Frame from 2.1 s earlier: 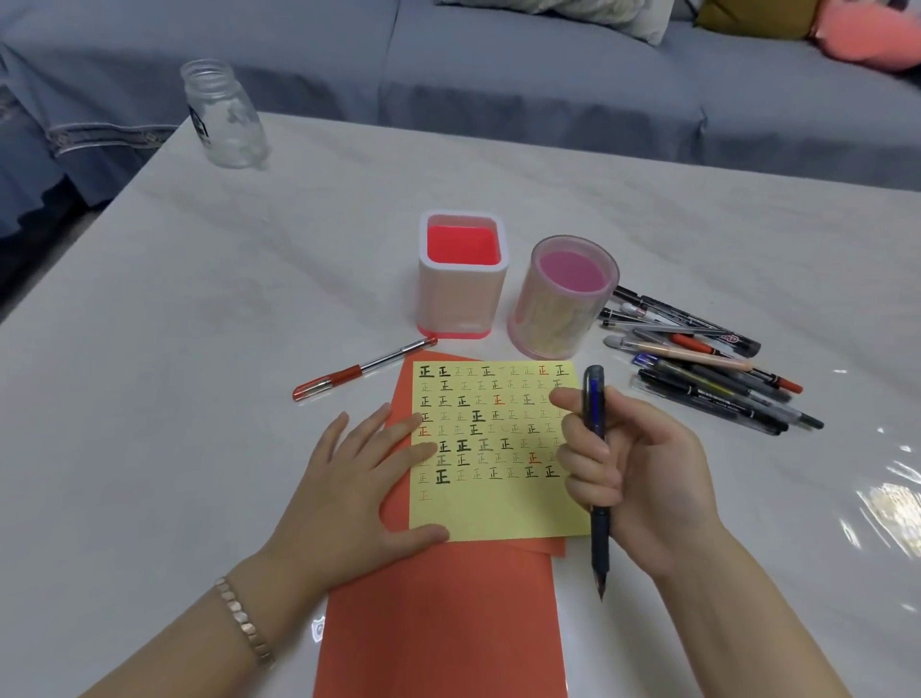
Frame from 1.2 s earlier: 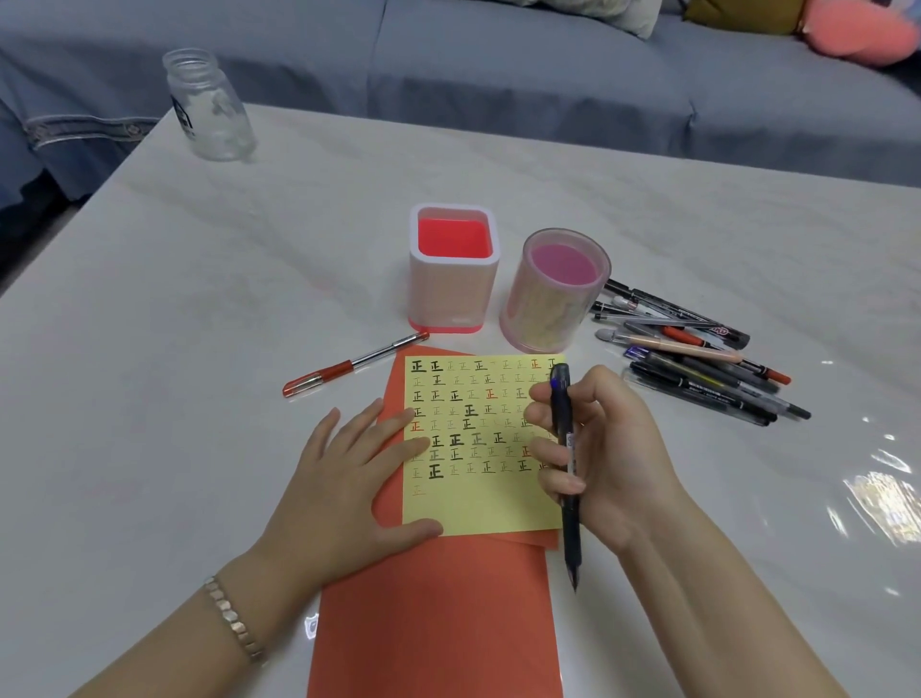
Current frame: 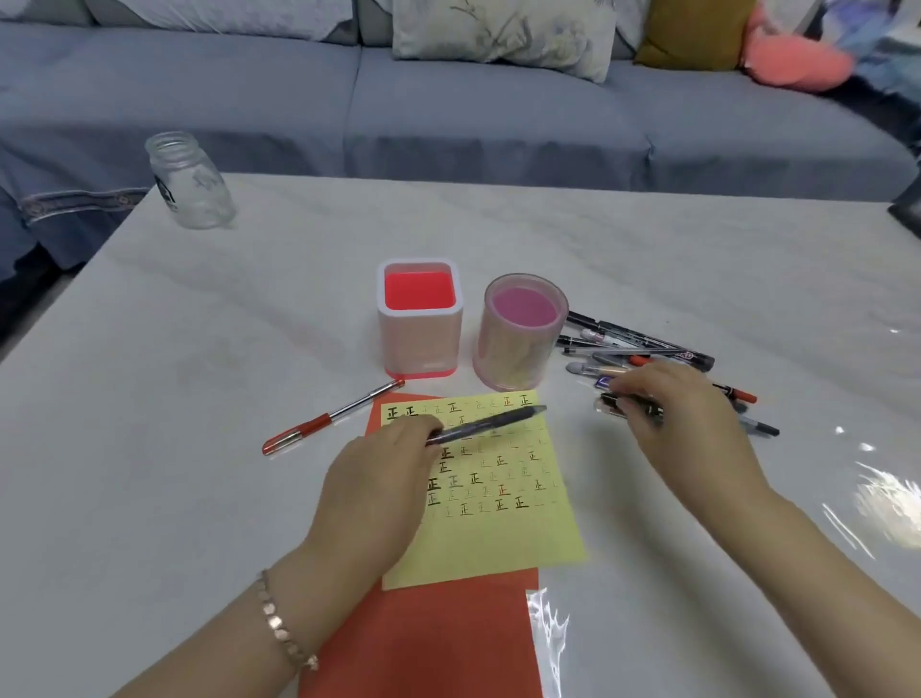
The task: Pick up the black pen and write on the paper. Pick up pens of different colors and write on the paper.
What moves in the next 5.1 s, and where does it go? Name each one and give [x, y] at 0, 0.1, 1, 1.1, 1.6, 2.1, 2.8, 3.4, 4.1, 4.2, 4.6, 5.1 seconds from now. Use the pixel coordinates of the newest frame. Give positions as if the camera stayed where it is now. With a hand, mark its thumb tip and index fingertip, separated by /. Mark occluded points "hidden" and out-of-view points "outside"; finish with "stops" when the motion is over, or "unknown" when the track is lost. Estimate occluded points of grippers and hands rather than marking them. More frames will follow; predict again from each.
dark retractable pen with blue clicker: [475, 427] [420, 413] [340, 421] stops
black marker pen with white lettering: [651, 410] [643, 405] [469, 467] [480, 406] [480, 491] [494, 509] [503, 521] [487, 517] [478, 524] stops
black marker cap with clip: hidden hidden hidden hidden [411, 533] [308, 490] [291, 481] stops
left hand: [441, 425]/[451, 405] [384, 420]/[391, 409] [474, 464]/[471, 447] [449, 451]/[465, 411] [463, 523]/[458, 534] [308, 486]/[313, 501] [433, 570]/[424, 491] [435, 573]/[422, 487] stops
right hand: [619, 405]/[605, 392] [637, 400]/[621, 385] [475, 485]/[490, 465] [484, 451]/[527, 471] [435, 464]/[469, 505] [449, 501]/[452, 469] [498, 481]/[472, 456] [443, 471]/[453, 520] [437, 495]/[456, 539] [433, 495]/[454, 539] [446, 494]/[461, 537] [443, 501]/[464, 542]

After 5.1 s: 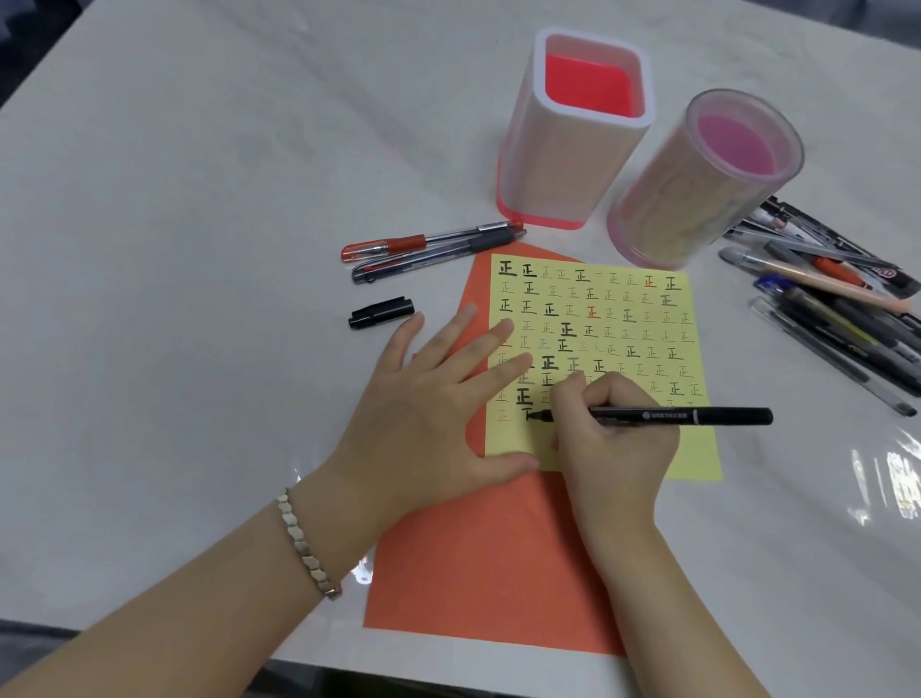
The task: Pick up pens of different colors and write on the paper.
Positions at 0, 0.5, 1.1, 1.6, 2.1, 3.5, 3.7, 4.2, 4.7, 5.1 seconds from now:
black marker pen with white lettering: [651, 416] [647, 416] [673, 419] [739, 424] [899, 413] [567, 294] [482, 293] [493, 327] [493, 327] [470, 323]
black marker cap with clip: [381, 312] [381, 312] [381, 312] [398, 309] [560, 310] [515, 299] [442, 295] [430, 345] [430, 345] [403, 325]
clear gel pen with black grip: [836, 357] [836, 357] [836, 357] [836, 357] [836, 357] [816, 352] [797, 343] [655, 391] [786, 390] [815, 424]
left hand: [546, 458]/[530, 352] [547, 456]/[530, 352] [546, 461]/[530, 354] [395, 336]/[404, 304] [552, 306]/[592, 306] [518, 305]/[527, 294] [447, 301]/[437, 298] [625, 366]/[601, 374] [683, 429]/[671, 402] [471, 311]/[456, 300]
right hand: [573, 378]/[584, 429] [562, 377]/[581, 429] [587, 386]/[603, 434] [628, 354]/[632, 401] [871, 337]/[733, 376] [823, 358]/[814, 346] [799, 353]/[781, 331] [689, 402]/[697, 367] [679, 316]/[677, 397] [741, 348]/[702, 408]

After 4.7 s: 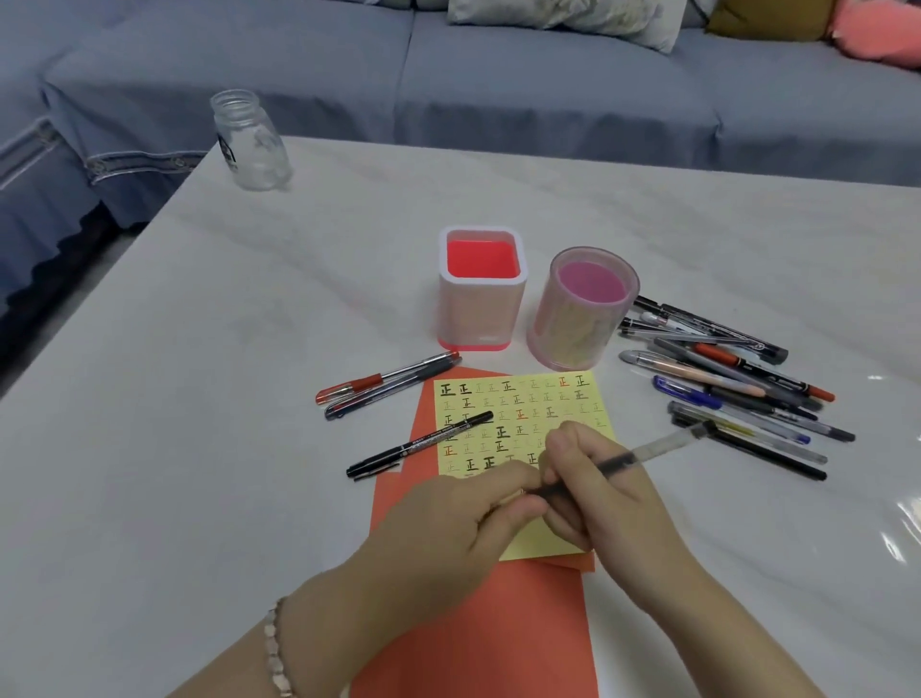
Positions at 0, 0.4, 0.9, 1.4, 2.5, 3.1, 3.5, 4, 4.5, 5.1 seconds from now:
black marker pen with white lettering: [420, 445] [420, 438] [386, 410] stops
black marker cap with clip: [373, 466] [358, 451] [343, 437] stops
clear gel pen with black grip: [616, 463] [663, 485] [657, 496] [660, 500] [573, 496] [577, 496] [578, 495] [572, 495] [577, 495] [601, 487]
left hand: [552, 503]/[554, 483] [418, 429]/[408, 421] [404, 455]/[432, 428] [491, 537]/[478, 468] [494, 544]/[483, 471] [493, 544]/[484, 470] [493, 542]/[484, 468] [495, 542]/[483, 471] [494, 544]/[483, 471] [392, 458]/[407, 426]
right hand: [532, 421]/[554, 479] [601, 434]/[590, 484] [598, 455]/[588, 500] [585, 440]/[560, 474] [519, 469]/[541, 510] [524, 473]/[548, 511] [524, 476]/[548, 513] [516, 475]/[545, 513] [526, 484]/[544, 514] [538, 450]/[553, 498]

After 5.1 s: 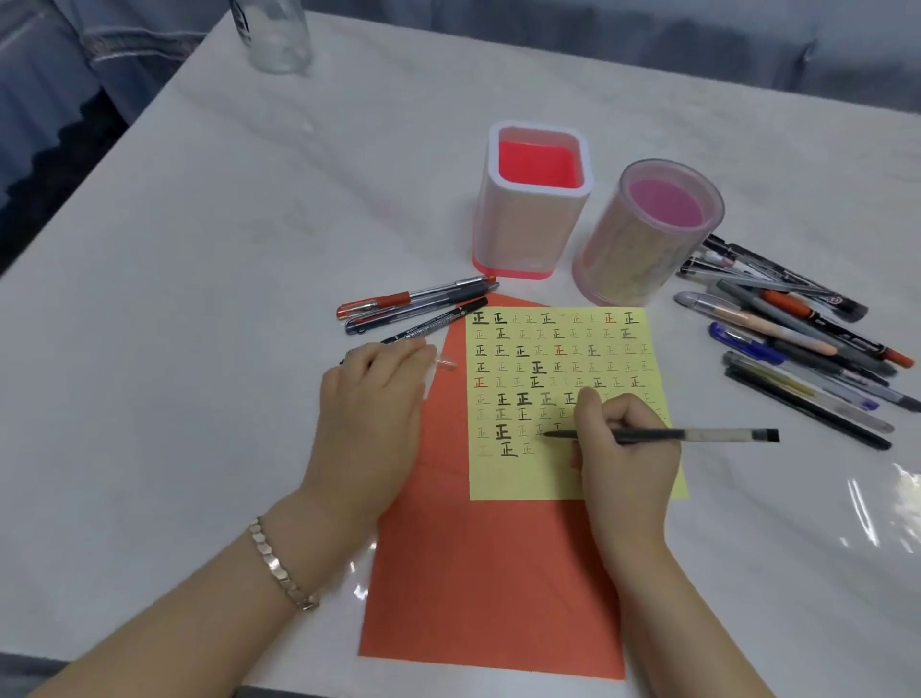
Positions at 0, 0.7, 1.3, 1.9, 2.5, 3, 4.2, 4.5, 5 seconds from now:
clear gel pen with black grip: [662, 435] [770, 419] [829, 409] [720, 385] [463, 341] [471, 344] [441, 335] [430, 344] [430, 344]
clear plastic pen cap: [436, 361] [526, 363] [603, 388] hidden hidden [376, 377] stops
solid black brush pen: [807, 407] [807, 407] [807, 407] [807, 407] [768, 402] [639, 351] [690, 422] [704, 430] [704, 435]
plain black pen cap: hidden hidden hidden hidden hidden [586, 373] [476, 377] [462, 378] [439, 401]
left hand: [419, 385]/[437, 353] [532, 367]/[543, 371] [630, 374]/[649, 393] [655, 397]/[662, 403] [417, 359]/[401, 368] [607, 404]/[617, 377] [423, 359]/[411, 351] [462, 383]/[468, 379] [522, 463]/[515, 408]
right hand: [582, 390]/[596, 442] [754, 330]/[640, 368] [756, 350]/[667, 391] [726, 376]/[720, 378] [757, 395]/[758, 387] [680, 319]/[661, 331] [638, 377]/[653, 437] [657, 383]/[660, 439] [662, 386]/[631, 405]

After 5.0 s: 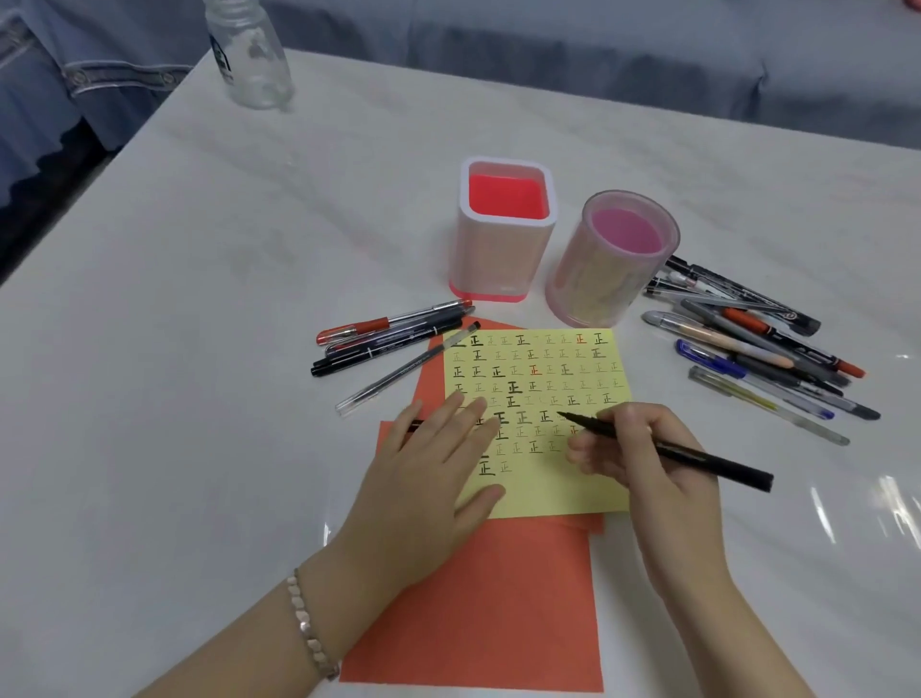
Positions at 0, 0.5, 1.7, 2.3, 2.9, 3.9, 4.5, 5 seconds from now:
solid black brush pen: [666, 449] [604, 458] [601, 460] [603, 461] [599, 459] [626, 461] [656, 440] [707, 449]
plain black pen cap: [426, 426] [426, 426] [426, 426] [426, 426] [426, 426] [426, 426] [450, 426] [539, 427]
left hand: [499, 481]/[493, 427] [508, 493]/[505, 432] [508, 492]/[505, 428] [508, 493]/[505, 429] [508, 493]/[505, 429] [484, 458]/[490, 399] [462, 423]/[470, 419] [547, 437]/[564, 427]
right hand: [624, 404]/[598, 422] [561, 416]/[578, 474] [562, 423]/[577, 472] [562, 433]/[580, 476] [556, 429]/[579, 477] [582, 424]/[592, 473] [673, 390]/[600, 416] [707, 375]/[614, 418]

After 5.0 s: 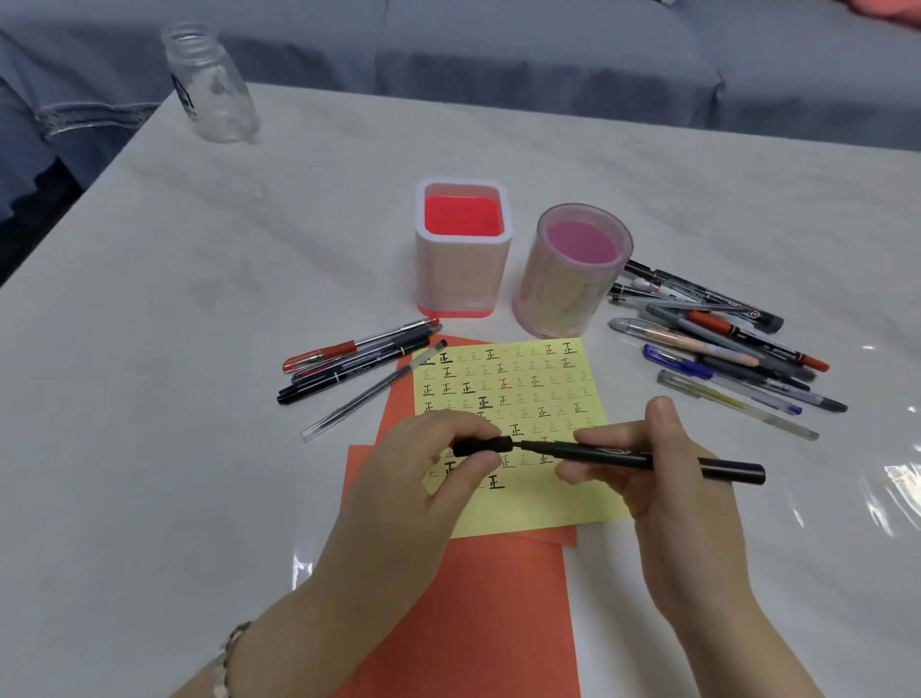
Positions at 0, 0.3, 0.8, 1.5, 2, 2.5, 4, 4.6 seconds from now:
solid black brush pen: [640, 459] [641, 461] [676, 470] [417, 402] [396, 384] stops
plain black pen cap: [482, 446] [491, 447] [596, 472] hidden hidden [350, 412] stops
clear gel pen with gold ink: [738, 404] [738, 404] [738, 404] [678, 404] [572, 424] [521, 462] [653, 454] [608, 467]
clear gel pen cap with dark end: hidden hidden hidden [644, 384] [529, 407] hidden [364, 456] [364, 456]
left hand: [502, 454]/[516, 443] [511, 454]/[525, 446] [580, 461]/[600, 486] [392, 408]/[391, 411] [359, 430]/[351, 436] [505, 455]/[501, 445] [519, 504]/[504, 442] [519, 507]/[505, 435]
right hand: [649, 383]/[566, 431] [649, 400]/[568, 430] [658, 430]/[634, 481] [682, 405]/[667, 392] [558, 425]/[550, 418] [506, 470]/[499, 451] [566, 407]/[581, 474] [537, 436]/[552, 484]

